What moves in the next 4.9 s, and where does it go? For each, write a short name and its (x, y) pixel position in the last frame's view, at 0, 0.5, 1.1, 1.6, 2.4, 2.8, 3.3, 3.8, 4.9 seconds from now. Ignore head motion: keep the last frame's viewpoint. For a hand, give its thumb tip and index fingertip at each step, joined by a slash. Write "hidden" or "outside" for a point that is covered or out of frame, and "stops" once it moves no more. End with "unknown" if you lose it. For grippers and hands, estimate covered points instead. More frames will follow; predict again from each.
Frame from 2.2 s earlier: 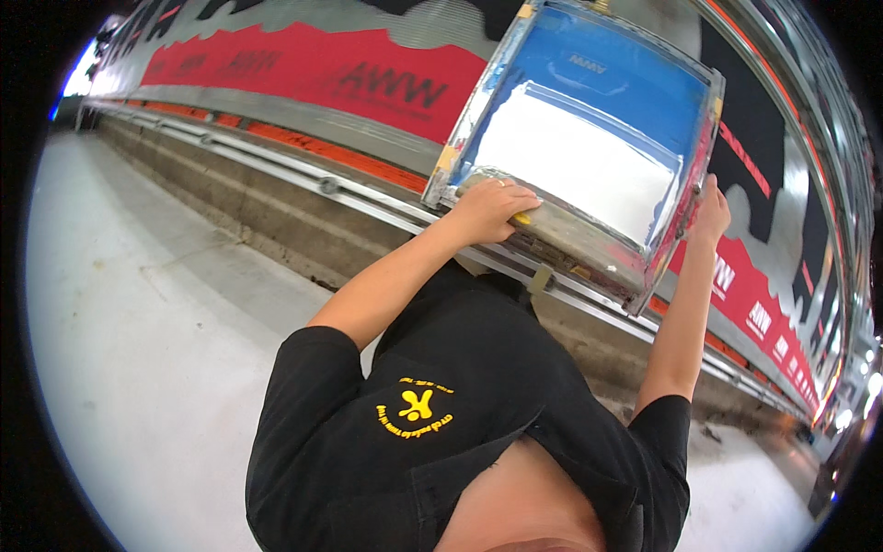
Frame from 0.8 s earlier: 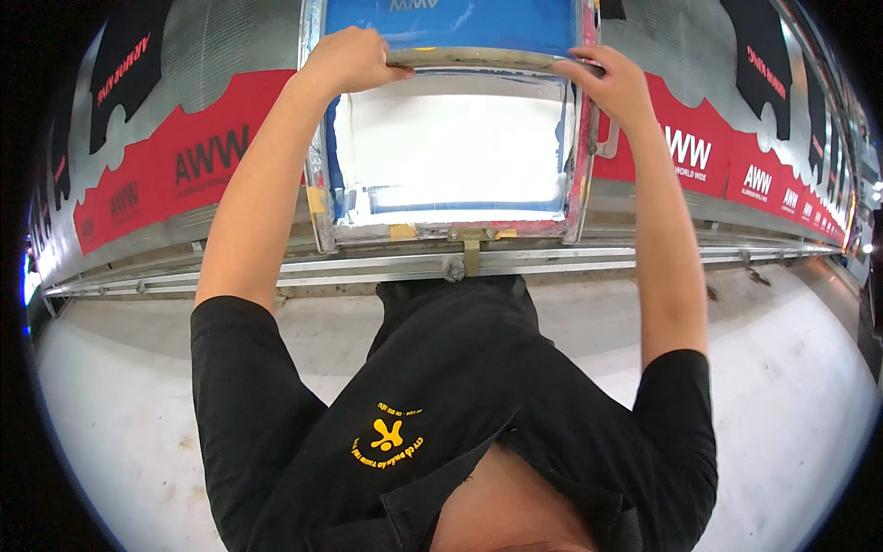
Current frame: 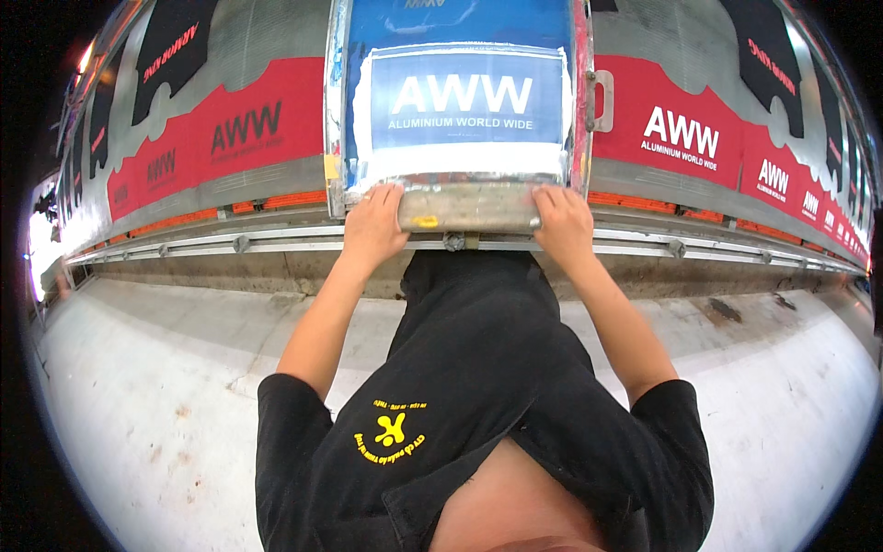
blue screen printing frame: (462, 72) (462, 72) (462, 72) (462, 72) (462, 72) (462, 72) (454, 74) (456, 100) (464, 75)
wooden squeegee: (466, 207) (464, 39) (462, 146) (468, 34) (449, 147) (462, 72) (447, 56) (451, 217) (471, 55)
left hand: (400, 224)/(401, 187) (411, 54)/(385, 51) (405, 154)/(391, 141) (416, 45)/(391, 42) (419, 165)/(374, 152) (415, 85)/(381, 74) (410, 68)/(421, 53) (408, 224)/(425, 196) (430, 62)/(437, 56)
right hand: (544, 218)/(537, 193) (532, 49)/(546, 41) (530, 144)/(538, 138) (522, 44)/(543, 33) (499, 169)/(532, 143) (598, 56)/(599, 75) (590, 57)/(589, 65) (612, 63)/(612, 71) (595, 71)/(600, 73)

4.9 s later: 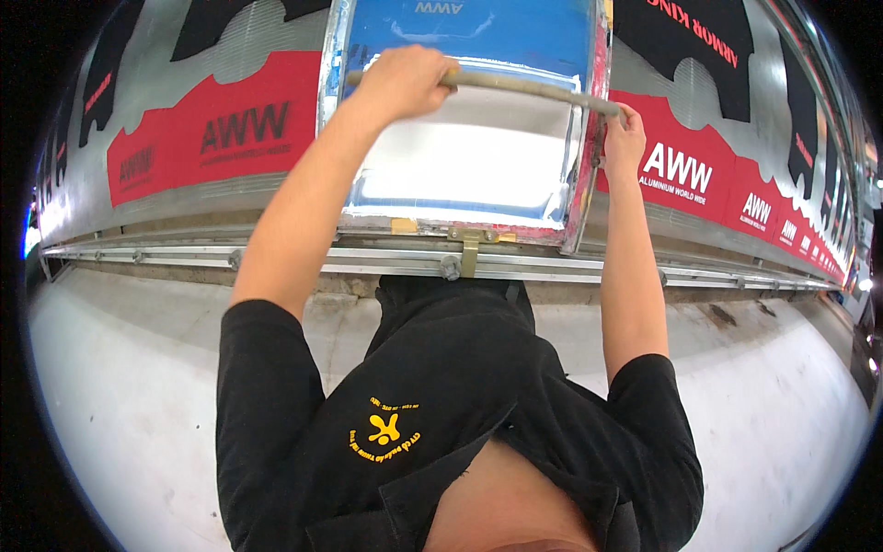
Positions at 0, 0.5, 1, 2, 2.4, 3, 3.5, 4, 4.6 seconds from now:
wooden squeegee: (490, 84) (486, 64) (472, 211) (477, 114) (475, 138) (477, 194) (478, 176) (478, 92) (472, 138)
left hand: (444, 87)/(450, 80) (425, 71)/(400, 55) (399, 227)/(399, 194) (413, 115)/(396, 102) (410, 152)/(389, 139) (412, 190)/(402, 169) (440, 198)/(399, 173) (425, 108)/(393, 86) (410, 150)/(428, 126)
right hand: (610, 108)/(612, 108) (548, 81)/(569, 70) (552, 226)/(550, 209) (552, 125)/(563, 114) (545, 153)/(564, 145) (543, 195)/(556, 187) (527, 205)/(559, 177) (644, 105)/(633, 117) (628, 98)/(623, 104)

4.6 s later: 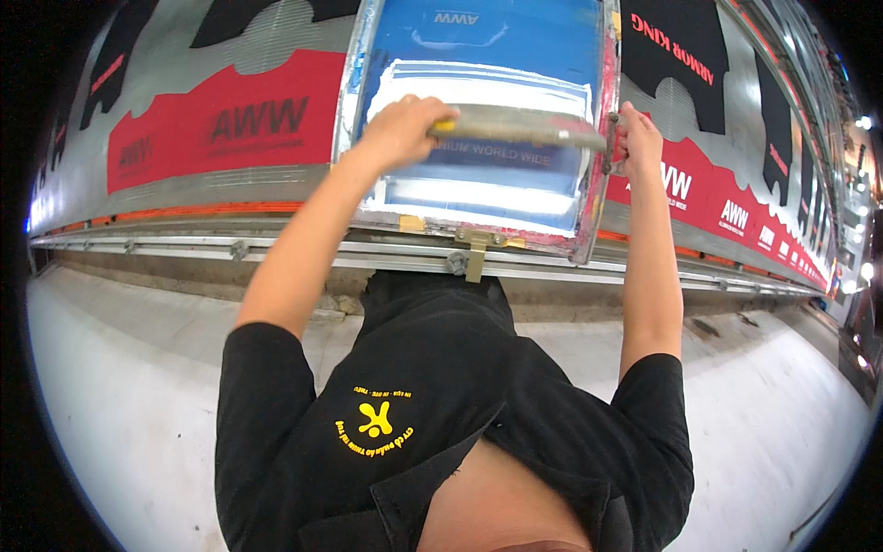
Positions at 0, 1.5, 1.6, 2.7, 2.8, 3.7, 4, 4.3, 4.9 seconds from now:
wooden squeegee: (494, 130) (507, 74) (510, 67) (490, 229) (490, 192) (491, 174) (508, 68) (505, 69) (482, 176)
left hand: (436, 137)/(455, 117) (462, 74)/(469, 60) (462, 69)/(463, 55) (422, 235)/(412, 206) (431, 196)/(409, 176) (443, 168)/(419, 153) (459, 77)/(429, 64) (459, 79)/(431, 67) (449, 189)/(404, 169)
right hand: (626, 104)/(620, 111) (607, 110)/(607, 113) (610, 103)/(608, 108) (558, 247)/(558, 227) (563, 210)/(568, 193) (546, 183)/(561, 172) (557, 94)/(582, 88) (550, 94)/(574, 90) (530, 199)/(557, 183)

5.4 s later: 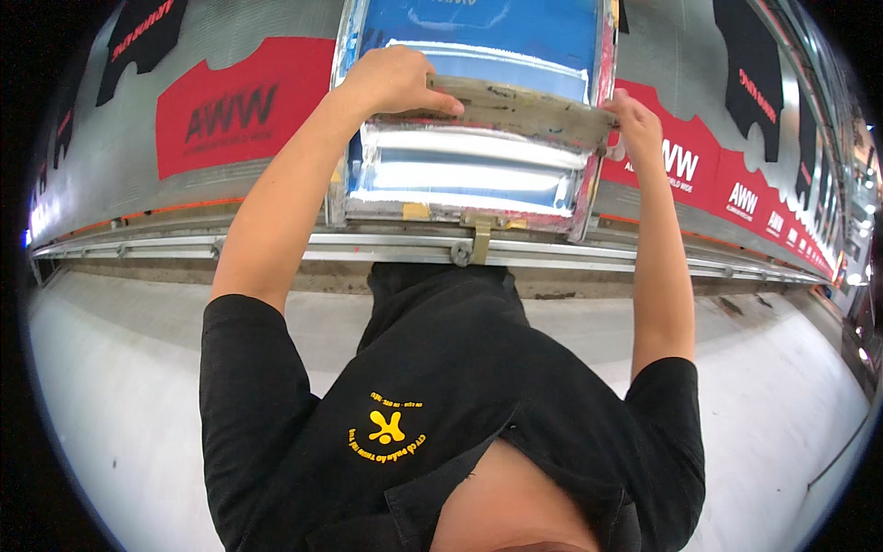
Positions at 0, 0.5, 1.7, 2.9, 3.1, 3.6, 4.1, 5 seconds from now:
wooden squeegee: (499, 110) (500, 66) (468, 194) (484, 99) (475, 184) (485, 277) (502, 44) (506, 53)
left hand: (460, 116)/(413, 93) (448, 71)/(462, 57) (419, 201)/(444, 171) (429, 102)/(401, 85) (406, 193)/(393, 166) (409, 289)/(405, 257) (445, 48)/(415, 40) (447, 62)/(411, 50)
right hand: (604, 102)/(607, 111) (620, 92)/(613, 99) (623, 100)/(621, 101) (551, 113)/(563, 99) (551, 193)/(552, 176) (573, 290)/(574, 273) (566, 67)/(582, 61) (566, 77)/(586, 75)

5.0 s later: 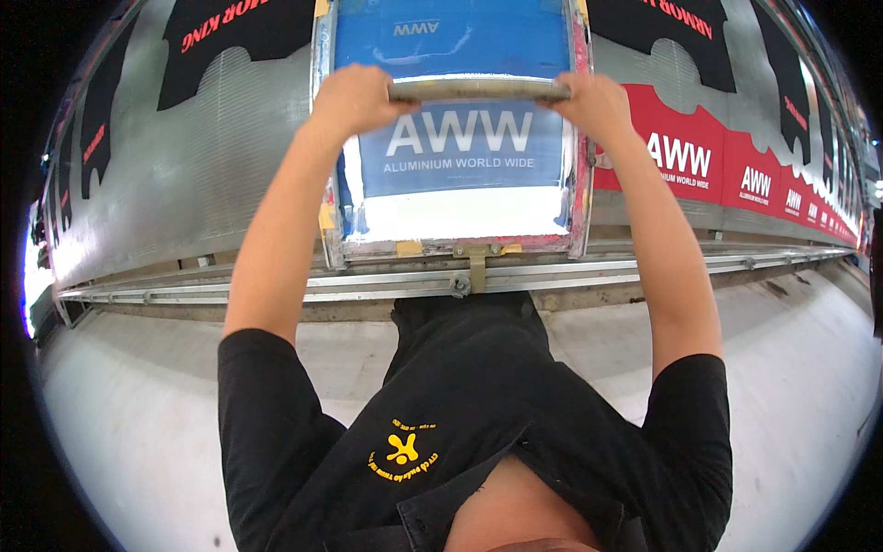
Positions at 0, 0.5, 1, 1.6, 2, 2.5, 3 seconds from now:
blue screen printing frame: (459, 108) (459, 108) (459, 108) (459, 108) (459, 108) (459, 118) (508, 130)
wooden squeegee: (473, 91) (474, 169) (487, 204) (471, 113) (473, 90) (468, 277) (425, 227)
left hand: (414, 113)/(379, 106) (416, 187)/(398, 168) (450, 222)/(406, 204) (427, 135)/(387, 113) (426, 104)/(433, 88) (426, 295)/(447, 267) (390, 266)/(377, 249)
right hand: (540, 105)/(561, 97) (545, 172)/(547, 157) (536, 219)/(562, 184) (627, 111)/(620, 119) (602, 103)/(598, 112) (618, 109)/(614, 119) (680, 167)/(678, 154)

